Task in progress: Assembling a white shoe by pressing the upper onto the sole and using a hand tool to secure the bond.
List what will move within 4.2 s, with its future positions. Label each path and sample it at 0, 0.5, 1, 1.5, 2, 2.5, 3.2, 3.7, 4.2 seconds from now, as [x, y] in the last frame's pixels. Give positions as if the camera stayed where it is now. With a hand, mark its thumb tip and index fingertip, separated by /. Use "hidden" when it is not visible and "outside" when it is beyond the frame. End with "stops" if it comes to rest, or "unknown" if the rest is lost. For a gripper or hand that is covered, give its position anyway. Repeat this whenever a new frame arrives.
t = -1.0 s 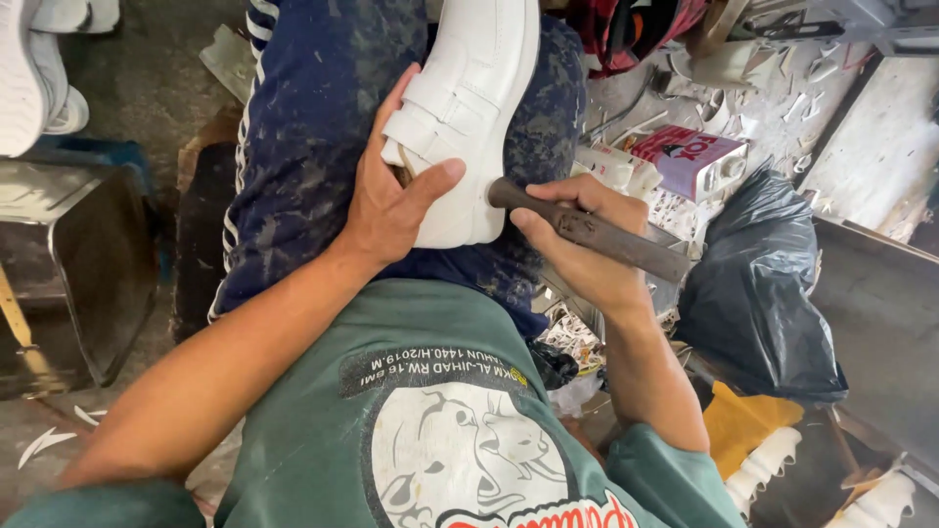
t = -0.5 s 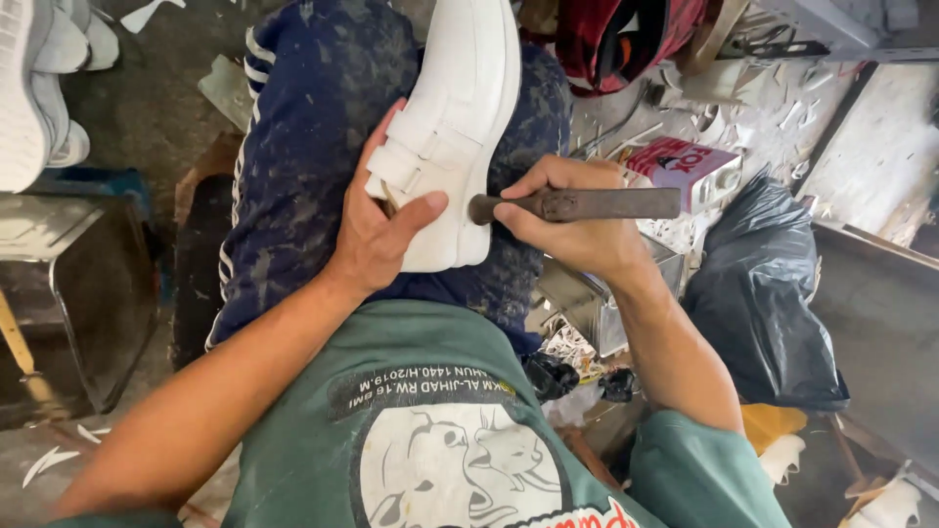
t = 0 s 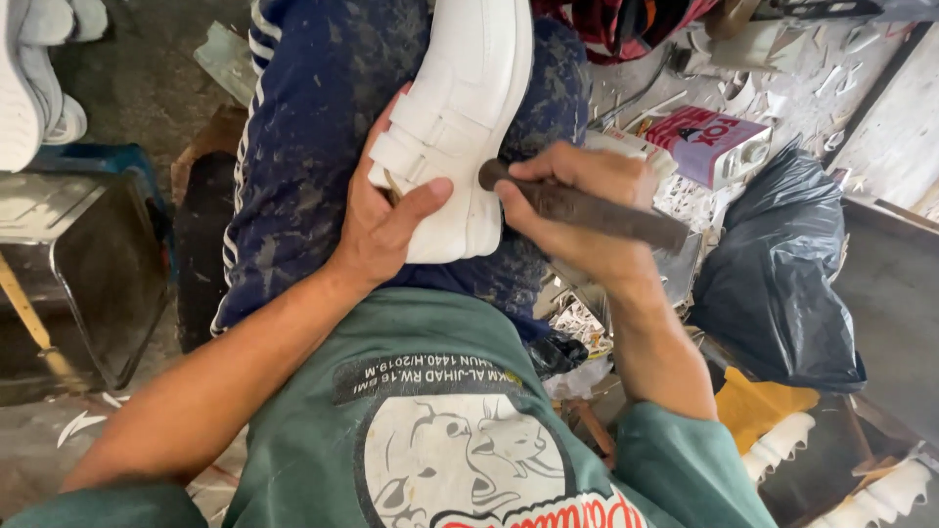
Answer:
white strap shoe: [464, 120] [459, 109] [460, 111] [456, 194] [446, 186] [442, 176] [450, 172] stops
shoemaker's hammer: [584, 210] [577, 219] [618, 105] [607, 257] [560, 274] [566, 223] [598, 218] [583, 245] [606, 217]
left hand: [443, 179]/[406, 88] [440, 177]/[404, 87] [443, 172]/[403, 88] [471, 159]/[436, 68] [443, 132]/[419, 67] [447, 130]/[418, 68] [458, 128]/[428, 58] [466, 131]/[437, 49] [465, 131]/[437, 47]
right hand: [502, 179]/[520, 176] [522, 183]/[541, 171] [516, 114]/[535, 117] [555, 235]/[560, 230] [504, 241]/[525, 225] [488, 203]/[509, 196] [509, 192]/[528, 192] [516, 201]/[542, 192] [527, 179]/[553, 166]

